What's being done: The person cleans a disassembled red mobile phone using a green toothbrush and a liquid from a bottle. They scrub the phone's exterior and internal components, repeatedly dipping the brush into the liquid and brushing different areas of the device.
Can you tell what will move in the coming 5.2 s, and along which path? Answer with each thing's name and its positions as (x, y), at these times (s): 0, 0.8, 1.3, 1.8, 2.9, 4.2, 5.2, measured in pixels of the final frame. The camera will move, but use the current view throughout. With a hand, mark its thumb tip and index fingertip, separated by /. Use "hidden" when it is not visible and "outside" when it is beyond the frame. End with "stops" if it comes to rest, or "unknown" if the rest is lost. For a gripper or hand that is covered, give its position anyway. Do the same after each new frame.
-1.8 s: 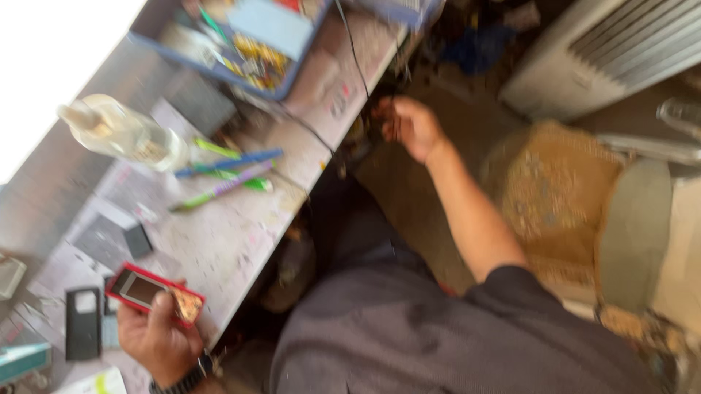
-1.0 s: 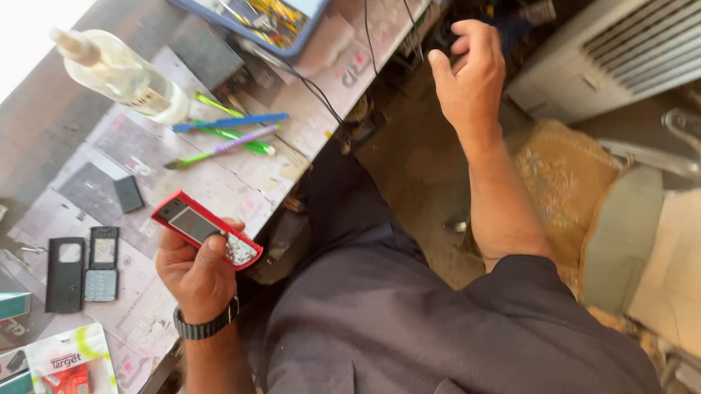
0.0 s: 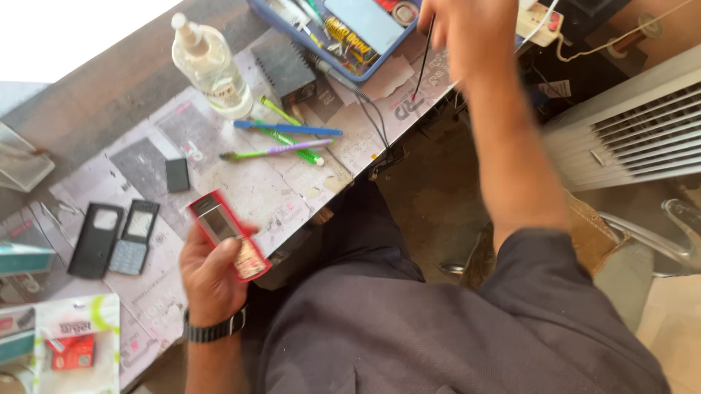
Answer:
red mobile phone: (229, 235) (302, 246) (267, 264) (233, 266) (220, 260) stops
black charging cable: (424, 60) (373, 175) (234, 223) (286, 204) (257, 277) (260, 263) (260, 262)
left hand: (230, 241)/(222, 209) (298, 254)/(300, 218) (273, 276)/(269, 245) (240, 270)/(229, 244) (211, 261)/(196, 247) (225, 258)/(179, 259) (230, 257)/(178, 261)
right hand: (420, 8)/(415, 15) (305, 241)/(301, 227) (261, 228)/(249, 226) (290, 220)/(276, 203) (251, 285)/(251, 276) (258, 269)/(260, 262) (258, 268)/(261, 260)

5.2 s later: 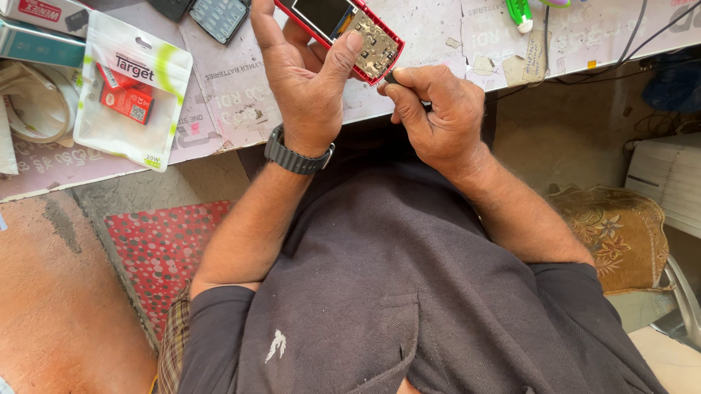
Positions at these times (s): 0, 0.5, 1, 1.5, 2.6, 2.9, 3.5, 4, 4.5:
red mobile phone: (342, 28) (367, 33) (371, 36) (373, 36) (376, 39) (375, 38) (377, 38) outside outside
black charging cable: (392, 79) (413, 104) (413, 104) (413, 104) (413, 104) (413, 104) (413, 104) (384, 87) (371, 70)
left hand: (354, 40)/outside (369, 54)/outside (368, 73)/(307, 1) (366, 70)/(324, 2) (366, 70)/(325, 3) (366, 70)/(325, 3) (367, 68)/(326, 4) (333, 10)/outside outside
right hand: (387, 86)/(398, 78) (426, 70)/(430, 29) (418, 76)/(425, 50) (417, 77)/(425, 53) (415, 79)/(422, 53) (415, 79)/(421, 53) (413, 78)/(421, 52) (381, 39)/outside outside

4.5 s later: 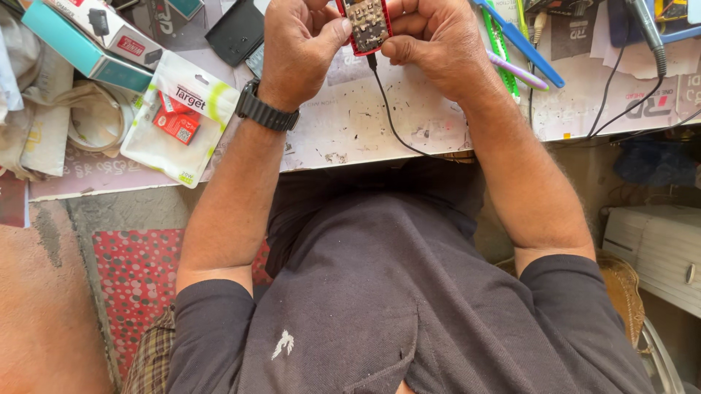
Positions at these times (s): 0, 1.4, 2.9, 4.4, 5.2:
red mobile phone: (365, 20) outside (355, 3) (350, 4) (354, 29)
black charging cable: (392, 123) (398, 135) (415, 129) stops
left hand: (348, 23)/(352, 4) (342, 44)/outside (353, 37)/outside (351, 36)/outside (338, 22)/outside
right hand: (378, 49)/(377, 19) (386, 78)/(372, 39) (391, 83)/(381, 42) (387, 83)/(381, 42) (377, 70)/(402, 52)

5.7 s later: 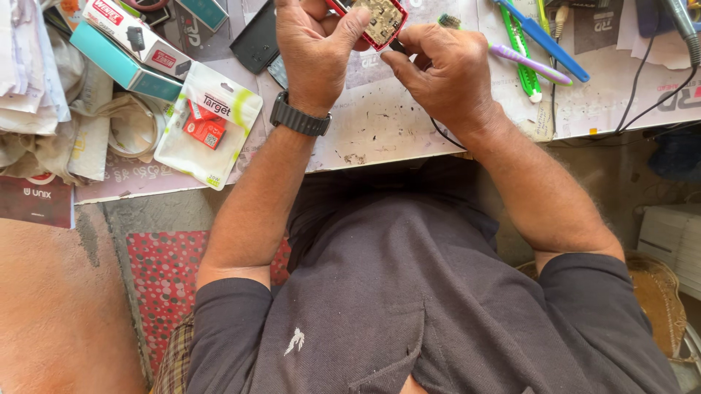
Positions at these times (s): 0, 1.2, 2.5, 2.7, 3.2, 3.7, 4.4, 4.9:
red mobile phone: (375, 17) (378, 17) (386, 22) (389, 22) (380, 30) (385, 37) (393, 62) (375, 79)
black charging cable: (438, 128) (399, 44) (407, 51) (414, 51) hidden hidden hidden hidden
green utility knife: (520, 53) (520, 53) (520, 53) (520, 53) (520, 53) (520, 53) (523, 49) (542, 59)
left hand: (358, 9)/outside (359, 5)/outside (369, 5)/outside (369, 4)/outside outside (396, 59)/outside (399, 80)/(367, 12) (379, 90)/(345, 33)
right hand: (386, 52)/(399, 42) (386, 49)/(406, 51) (395, 44)/(412, 49) (398, 38)/(415, 44) (474, 175)/(478, 167) (500, 175)/(488, 173) (519, 64)/(531, 61) (575, 76)/(581, 68)

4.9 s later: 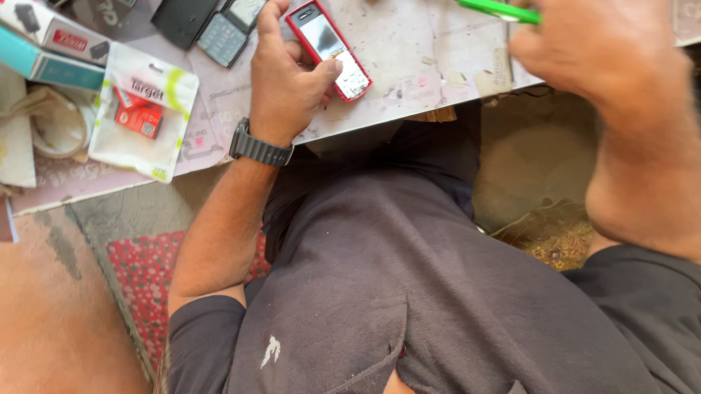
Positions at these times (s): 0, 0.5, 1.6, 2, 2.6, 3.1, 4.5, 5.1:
red mobile phone: (329, 50) (331, 62) (296, 45) (298, 48) (292, 16) (262, 37) (346, 65) (312, 83)
green utility knife: (504, 10) (479, 36) (394, 60) (374, 63) (401, 22) outside (394, 31) (401, 40)
red phone battery: hidden hidden (292, 67) (289, 71) (302, 36) (274, 41) stops
left hand: (335, 62)/(289, 3) (330, 67)/(300, 34) (268, 31)/(300, 16) (272, 36)/(300, 20) outside/(311, 1) outside/(262, 9) (328, 80)/(338, 46) (329, 67)/(322, 31)
right hand: (536, 22)/(542, 12) (483, 57)/(476, 43) (406, 75)/(407, 61) (383, 75)/(385, 56) (414, 24)/(412, 11) (400, 20)/(396, 17) (364, 38)/(375, 46) (402, 43)/(383, 28)

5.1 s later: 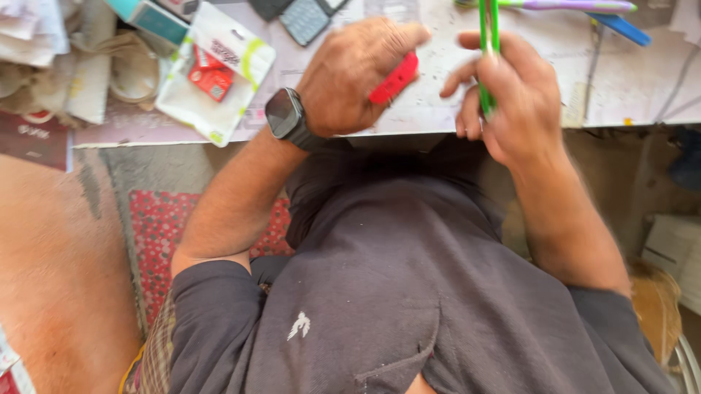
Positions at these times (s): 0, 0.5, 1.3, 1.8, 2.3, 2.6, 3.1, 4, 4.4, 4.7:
red mobile phone: (394, 79) (356, 100) (344, 102) (345, 106) (347, 125) (364, 126) (364, 121) (365, 117) stops
green utility knife: (489, 55) (484, 133) (440, 168) (443, 179) (492, 143) (492, 138) (489, 155) (474, 158) (467, 165) (467, 166)
left hand: (414, 67)/(422, 30) (371, 88)/(366, 62) (362, 85)/(334, 64) (364, 83)/(334, 70) (369, 109)/(344, 88) (380, 111)/(363, 90) (378, 103)/(358, 85) (381, 92)/(354, 83) (376, 87)/(348, 82) (377, 85)/(347, 83)
right hand: (489, 57)/(471, 38) (470, 153)/(457, 110) (416, 159)/(403, 118) (389, 142)/(403, 128) (432, 121)/(449, 93) (432, 125)/(443, 97) (417, 138)/(438, 113) (410, 136)/(429, 118) (405, 139)/(423, 118) (404, 139)/(422, 120)

